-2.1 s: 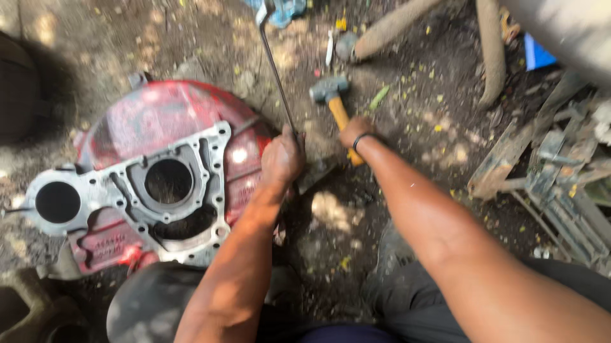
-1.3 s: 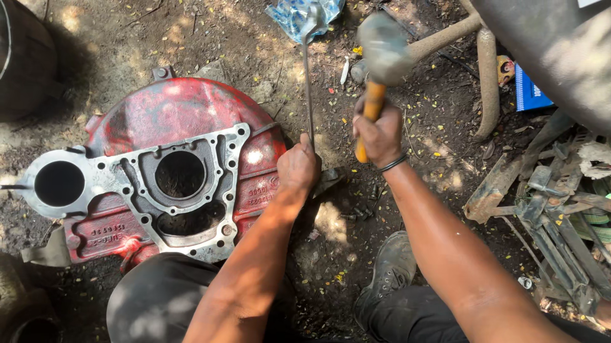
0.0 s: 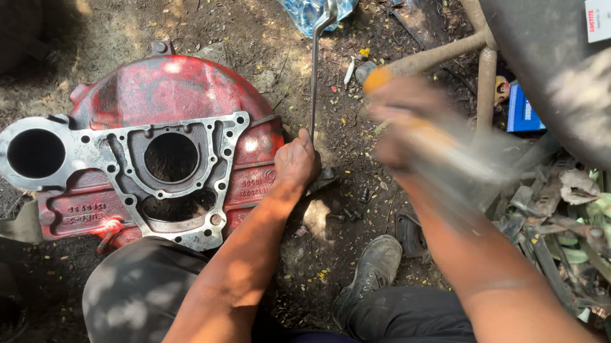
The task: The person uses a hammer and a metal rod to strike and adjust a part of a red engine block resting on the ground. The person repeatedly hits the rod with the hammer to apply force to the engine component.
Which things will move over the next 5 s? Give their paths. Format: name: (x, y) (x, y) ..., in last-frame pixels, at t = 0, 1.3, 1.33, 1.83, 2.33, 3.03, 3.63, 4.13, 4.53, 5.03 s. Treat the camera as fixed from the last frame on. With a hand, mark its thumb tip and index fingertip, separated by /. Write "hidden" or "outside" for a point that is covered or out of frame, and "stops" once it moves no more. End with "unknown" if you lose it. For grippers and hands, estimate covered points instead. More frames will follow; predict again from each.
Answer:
hammer with orange wooden handle: (444, 148) (531, 66) (539, 76) (384, 60) (337, 90) (348, 85) (376, 134) stops
long metal offset ring wrench: (314, 86) (304, 87) (304, 87) (300, 86) (307, 90) (307, 85) (306, 94) (310, 97) (309, 94) (299, 104)
red cast engine housing: (160, 152) (160, 152) (160, 152) (160, 152) (160, 152) (160, 152) (160, 152) (160, 152) (167, 151) (175, 148)
left hand: (306, 139)/(304, 141) (305, 145)/(300, 142) (306, 146)/(300, 142) (303, 141)/(300, 143) (306, 144)/(303, 143) (307, 143)/(303, 142) (308, 150)/(303, 145) (312, 145)/(305, 139) (278, 113)/(261, 95) (279, 115)/(265, 100)
right hand: (365, 89)/(373, 84) (462, 80)/(441, 86) (502, 82)/(470, 79) (364, 74)/(367, 83) (336, 110)/(341, 97) (341, 101)/(351, 98) (378, 147)/(391, 135) (295, 109)/(297, 114) (302, 110)/(309, 120) (294, 127)/(302, 137)

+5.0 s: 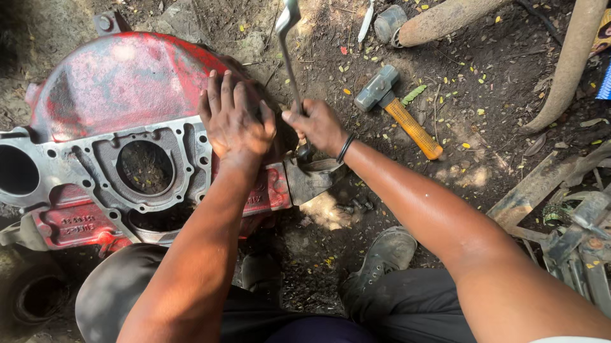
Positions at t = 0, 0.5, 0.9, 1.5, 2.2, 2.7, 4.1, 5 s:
long metal offset ring wrench: (291, 76) (302, 82) (299, 79) (298, 52) (296, 52) (306, 78) (300, 89) (278, 71)
red cast engine housing: (141, 151) (141, 149) (144, 152) (137, 147) (142, 140) (138, 142) (138, 142) (132, 139)
right hand: (286, 114)/(298, 125) (290, 109)/(297, 122) (289, 103)/(294, 114) outside outside (290, 0)/outside (281, 86)/(293, 111) (282, 16)/outside

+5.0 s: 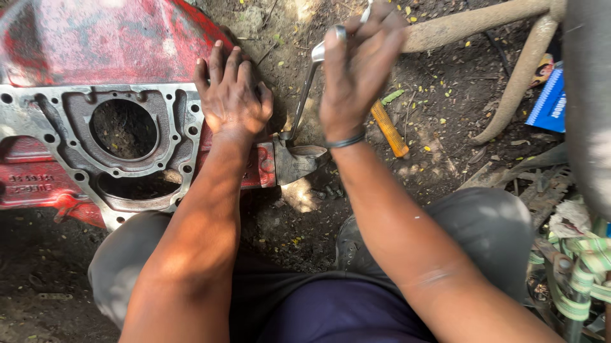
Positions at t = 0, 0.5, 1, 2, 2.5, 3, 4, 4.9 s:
long metal offset ring wrench: (308, 84) (299, 62) (304, 60) (309, 58) (303, 55) (303, 56) (289, 55) (311, 77)
red cast engine housing: (116, 105) (101, 92) (109, 84) (111, 102) (113, 103) (105, 92) (108, 89) (111, 100)
left hand: (261, 89)/(247, 65) (260, 83)/(244, 55) (265, 85)/(252, 65) (263, 87)/(250, 68) (263, 86)/(251, 70) (263, 81)/(247, 58) (262, 77)/(248, 53) (255, 81)/(246, 70)
right hand: (324, 41)/(354, 25) outside unknown

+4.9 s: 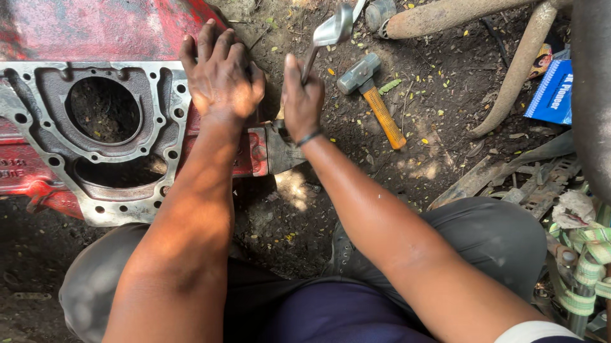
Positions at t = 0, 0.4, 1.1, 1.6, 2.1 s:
long metal offset ring wrench: (308, 65) (300, 70) (286, 4) (289, 35) (292, 39)
red cast engine housing: (99, 88) (93, 85) (63, 51) (76, 46) (79, 61)
left hand: (250, 70)/(241, 59) (250, 67)/(238, 51) (248, 63)/(236, 41) (251, 62)/(238, 41) (242, 55)/(235, 42)
right hand: (292, 61)/(290, 89) outside outside outside outside/(282, 27)

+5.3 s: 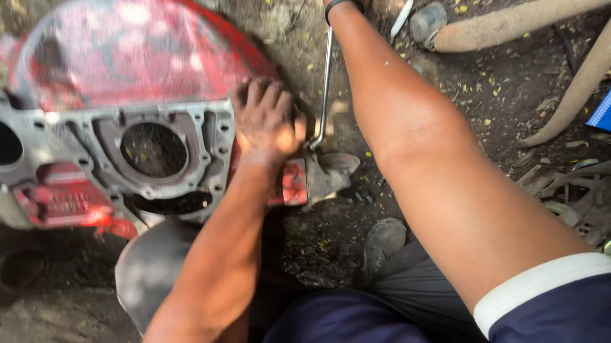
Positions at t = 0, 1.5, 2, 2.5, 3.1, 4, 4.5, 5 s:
long metal offset ring wrench: (328, 59) (361, 143) (348, 128) (334, 83) (326, 57) (348, 90) (349, 100) hidden
red cast engine housing: (145, 120) (156, 145) (125, 123) (116, 109) (126, 121) (136, 129) (145, 132) (120, 114)
left hand: (300, 115)/(289, 99) (299, 115)/(287, 103) (290, 115)/(278, 93) (293, 111)/(281, 95) (297, 103)/(282, 93) (295, 102)/(281, 92) (295, 102)/(283, 95) (291, 91)/(277, 79)
right hand: outside (375, 99)/(376, 95) (392, 6)/(402, 22) unknown

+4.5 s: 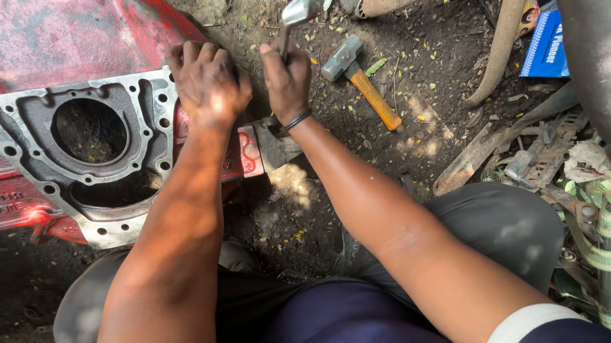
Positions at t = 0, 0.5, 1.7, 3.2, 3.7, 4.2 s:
long metal offset ring wrench: (284, 57) hidden (266, 43) hidden hidden (260, 34)
red cast engine housing: (86, 105) (59, 88) (48, 69) (50, 80) (41, 55) (28, 38)
left hand: (239, 72)/(227, 66) (234, 62)/(219, 51) (232, 59)/(218, 51) (231, 51)/(213, 41) (225, 57)/(211, 43) (224, 49)/(207, 40)

